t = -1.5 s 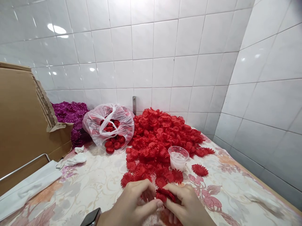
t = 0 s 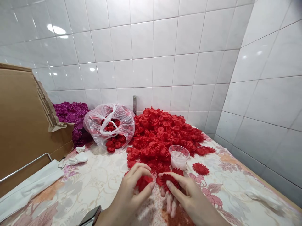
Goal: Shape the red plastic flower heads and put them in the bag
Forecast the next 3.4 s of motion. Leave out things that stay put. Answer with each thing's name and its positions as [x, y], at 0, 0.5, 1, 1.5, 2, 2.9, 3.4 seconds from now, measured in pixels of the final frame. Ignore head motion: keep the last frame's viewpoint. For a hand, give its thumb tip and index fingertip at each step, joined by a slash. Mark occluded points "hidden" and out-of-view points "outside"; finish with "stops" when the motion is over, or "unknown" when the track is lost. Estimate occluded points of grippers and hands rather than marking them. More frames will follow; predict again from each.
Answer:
stack of red plastic flower heads: [169, 181] [170, 198] [177, 173] [170, 179] [167, 193] [174, 176] [170, 184]
left hand: [153, 182]/[154, 184] [164, 198]/[165, 203] [144, 170]/[142, 174] [144, 177]/[148, 176] [161, 198]/[157, 203] [137, 170]/[141, 163] [161, 192]/[161, 200]
right hand: [162, 178]/[157, 183] [164, 202]/[153, 184] [169, 167]/[164, 160] [164, 177]/[159, 179] [161, 196]/[160, 202] [167, 171]/[162, 164] [162, 179]/[155, 172]

